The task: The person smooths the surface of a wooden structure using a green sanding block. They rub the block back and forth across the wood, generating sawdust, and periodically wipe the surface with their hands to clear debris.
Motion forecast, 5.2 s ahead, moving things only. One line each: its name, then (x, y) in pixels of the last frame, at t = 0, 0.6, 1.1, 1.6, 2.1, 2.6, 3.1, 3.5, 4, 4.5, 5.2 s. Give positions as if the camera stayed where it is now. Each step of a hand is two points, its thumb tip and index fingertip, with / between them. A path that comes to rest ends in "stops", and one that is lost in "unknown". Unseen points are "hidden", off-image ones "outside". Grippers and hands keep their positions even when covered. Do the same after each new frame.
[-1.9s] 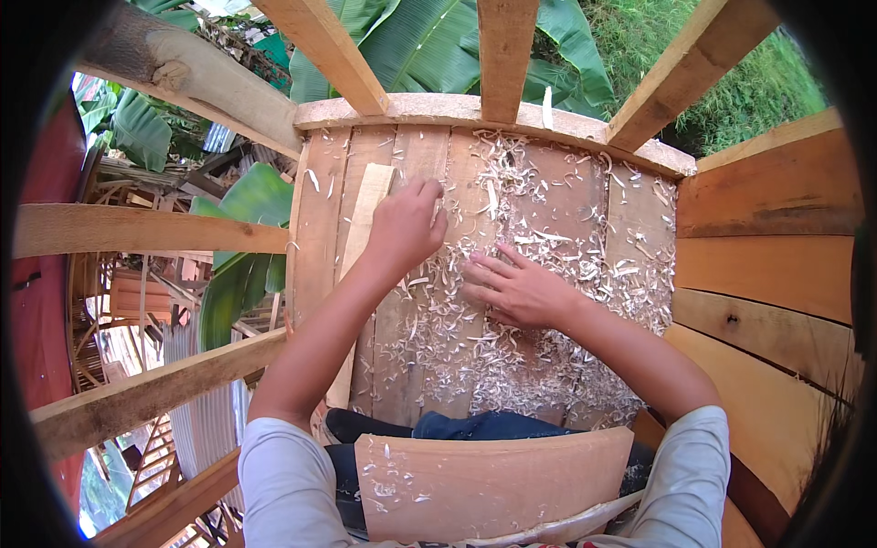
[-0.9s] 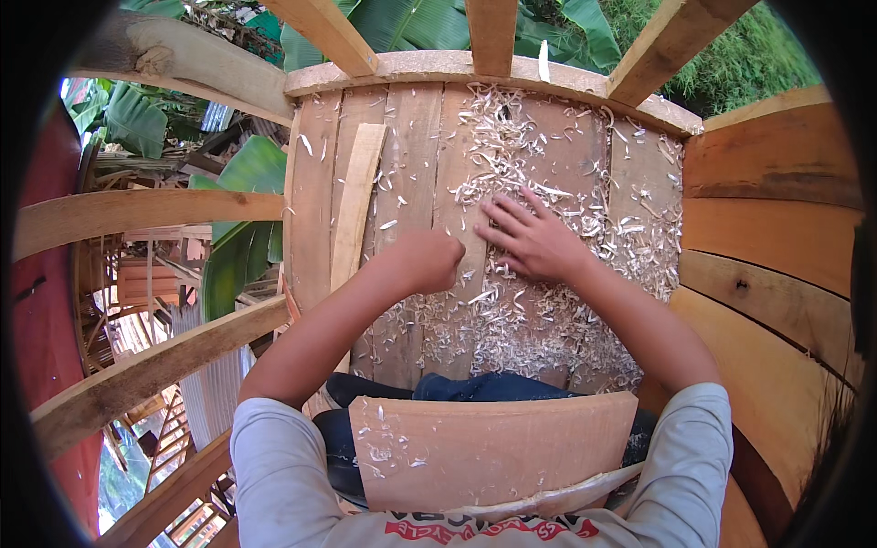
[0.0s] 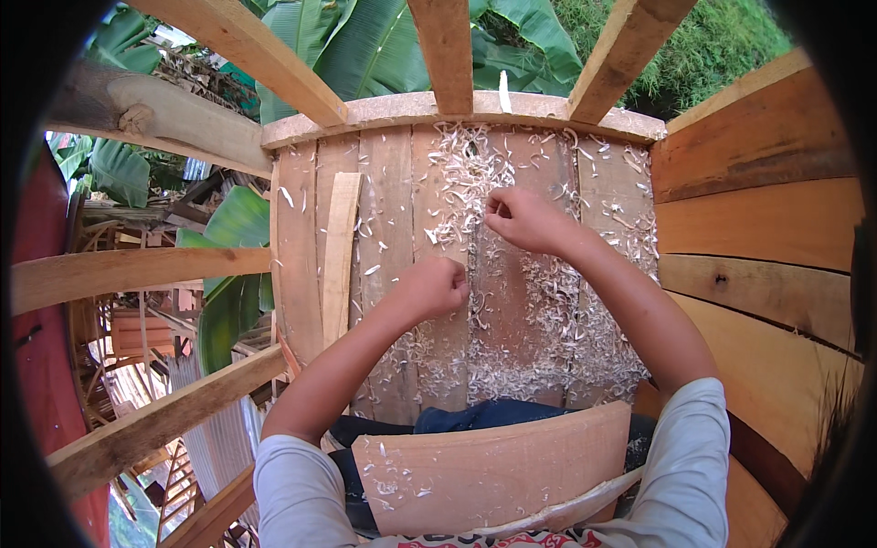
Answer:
pile of pale wood shavings: (477, 192) (476, 185) (487, 160) (484, 155) (480, 154) (476, 154) (474, 148) (476, 154) (484, 152) (476, 159) (461, 162)
left hand: (463, 290)/(455, 282) (462, 238)/(453, 241) (454, 171)/(453, 144) (458, 172)/(464, 149) (463, 168)/(469, 138) (456, 170)/(463, 139) (448, 176)/(456, 147) (458, 180)/(461, 160) (469, 174)/(471, 146) (459, 163)/(461, 138) (689, 405)/(738, 226)
right hand: (486, 228)/(494, 228) (495, 231)/(500, 225) (506, 207)/(502, 182) (510, 188)/(495, 146) (499, 174)/(478, 146) (489, 183)/(470, 154) (490, 188)/(470, 164) (500, 184)/(482, 154) (506, 187)/(491, 144) (491, 173)/(477, 130) (484, 200)/(474, 152)

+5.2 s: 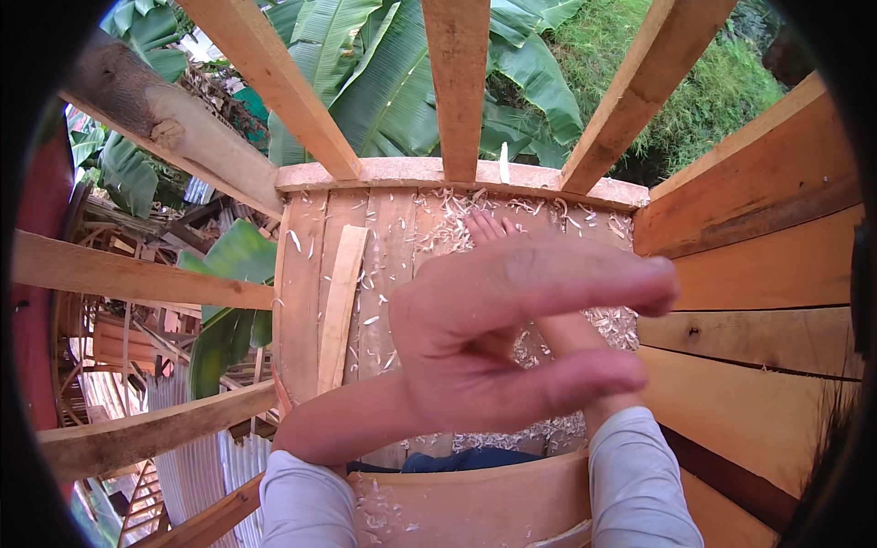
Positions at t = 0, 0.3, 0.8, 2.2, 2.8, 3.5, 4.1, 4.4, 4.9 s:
left hand: (629, 410)/(658, 289) outside unknown
right hand: (474, 263)/(467, 217) (483, 269)/(466, 215) (482, 269)/(468, 215) (484, 269)/(468, 215) (472, 264)/(464, 217) (468, 237)/(460, 192) (486, 235)/(471, 182) (476, 233)/(463, 183) (478, 240)/(465, 190)

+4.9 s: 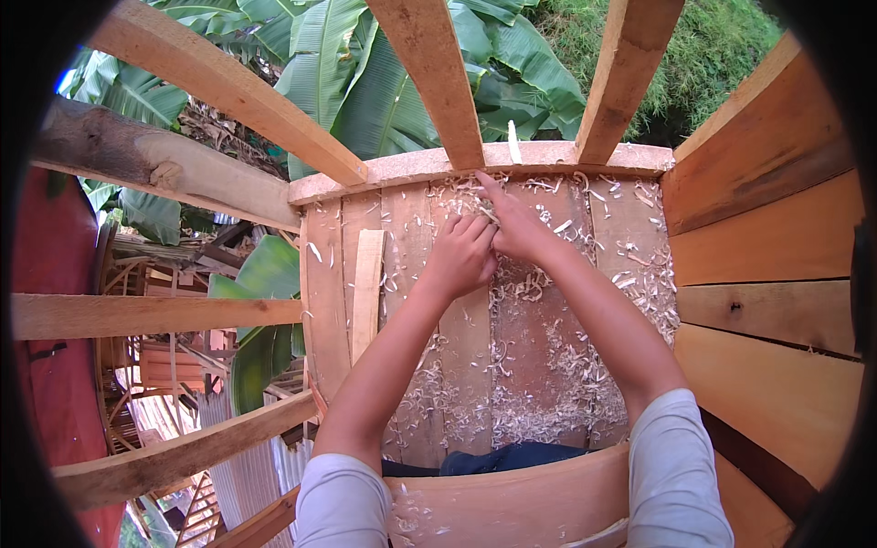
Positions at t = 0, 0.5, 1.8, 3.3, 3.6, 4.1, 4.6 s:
pile of pale wood shavings: (477, 205) (495, 205) (489, 216) (492, 213) (492, 223) (492, 212) (500, 209)
left hand: (489, 250)/(488, 224) (481, 228)/(484, 209) (474, 219)/(476, 197) (486, 241)/(480, 223) (488, 231)/(484, 210) (474, 223)/(449, 192) (482, 221)/(477, 193)
right hand: (502, 226)/(481, 176) (513, 236)/(505, 191) (502, 216)/(482, 174) (501, 214)/(478, 170) (501, 220)/(475, 175) (517, 212)/(497, 163) (523, 213)/(510, 165)

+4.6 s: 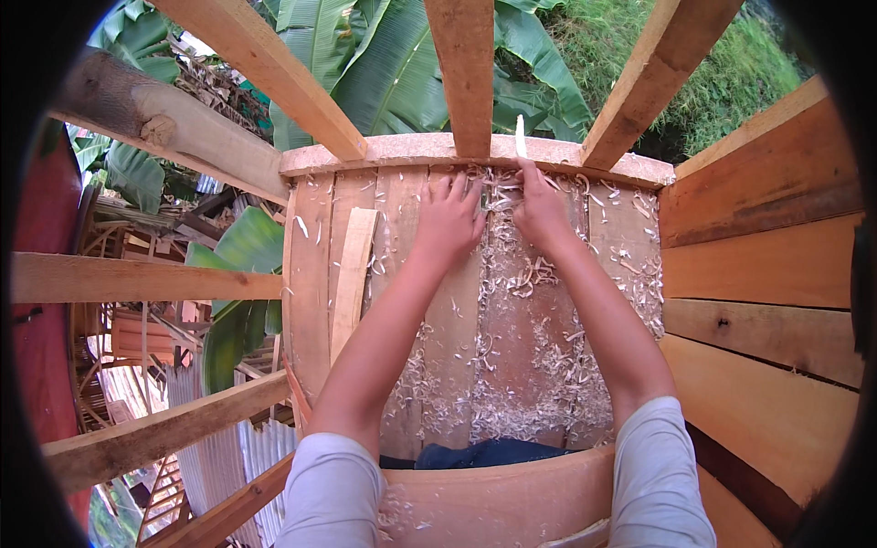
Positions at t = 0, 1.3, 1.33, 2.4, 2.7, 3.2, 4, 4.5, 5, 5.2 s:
pile of pale wood shavings: (499, 201) (496, 213) (498, 212) (507, 239) (516, 251) (526, 262) (519, 270) stops
left hand: (479, 211)/(478, 182) (479, 220)/(481, 198) (479, 219)/(481, 197) (476, 213)/(482, 190) (478, 223)/(486, 208) (500, 252)/(518, 235) (493, 241)/(484, 201) (505, 239)/(492, 196) (503, 212)/(488, 164) (499, 208)/(480, 160)
right hand: (521, 209)/(515, 159) (522, 211)/(502, 170) (523, 211)/(503, 174) (546, 236)/(532, 200) (542, 251)/(537, 218) (539, 250)/(534, 216) unknown

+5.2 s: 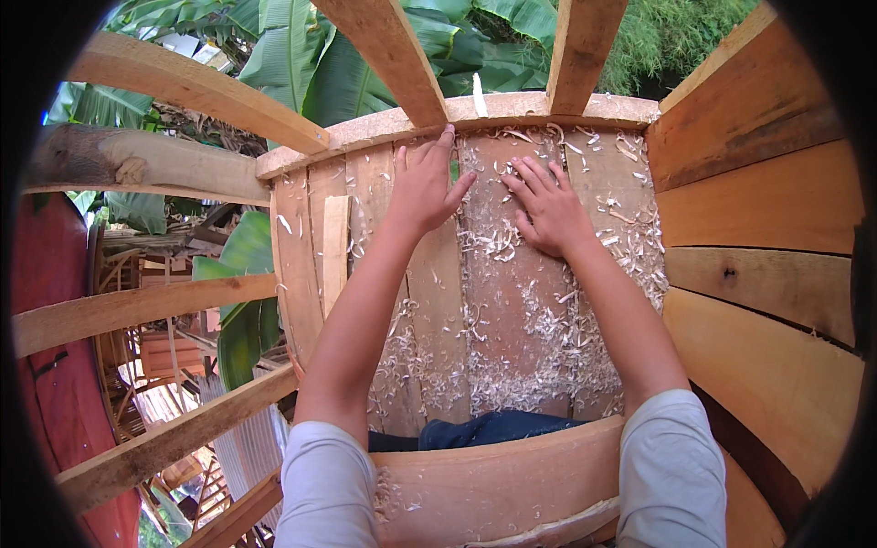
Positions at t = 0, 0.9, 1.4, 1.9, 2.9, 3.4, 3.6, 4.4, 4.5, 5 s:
pile of pale wood shavings: (491, 240) (491, 240) (491, 240) (495, 235) (476, 241) (468, 224) (451, 211) (441, 197) (447, 198) (461, 160)
left hand: (469, 172)/(442, 127) (466, 243)/(427, 182) (470, 243)/(430, 181) unknown

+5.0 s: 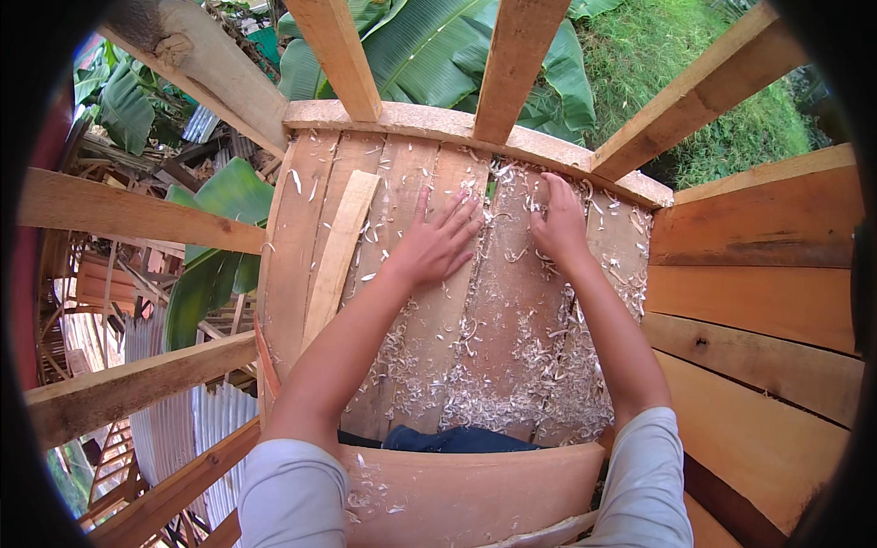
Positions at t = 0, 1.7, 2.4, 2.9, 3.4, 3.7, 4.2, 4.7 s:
pile of pale wood shavings: (510, 185) (500, 184) (493, 196) (480, 187) (502, 192) (495, 206) (508, 205) (487, 212)
left hand: (476, 253)/(482, 216) (485, 186)/(485, 159) (481, 211)/(491, 190) (466, 180)/(458, 151) (474, 196)/(492, 176) (444, 215)/(445, 194) (486, 219)/(483, 180) (476, 241)/(471, 229)
right hand: (539, 209)/(548, 176) (499, 198)/(519, 170) (492, 227)/(491, 197) (497, 226)/(488, 184) (529, 217)/(523, 171) (503, 207)/(503, 145) (526, 211)/(520, 176) (500, 207)/(494, 195)

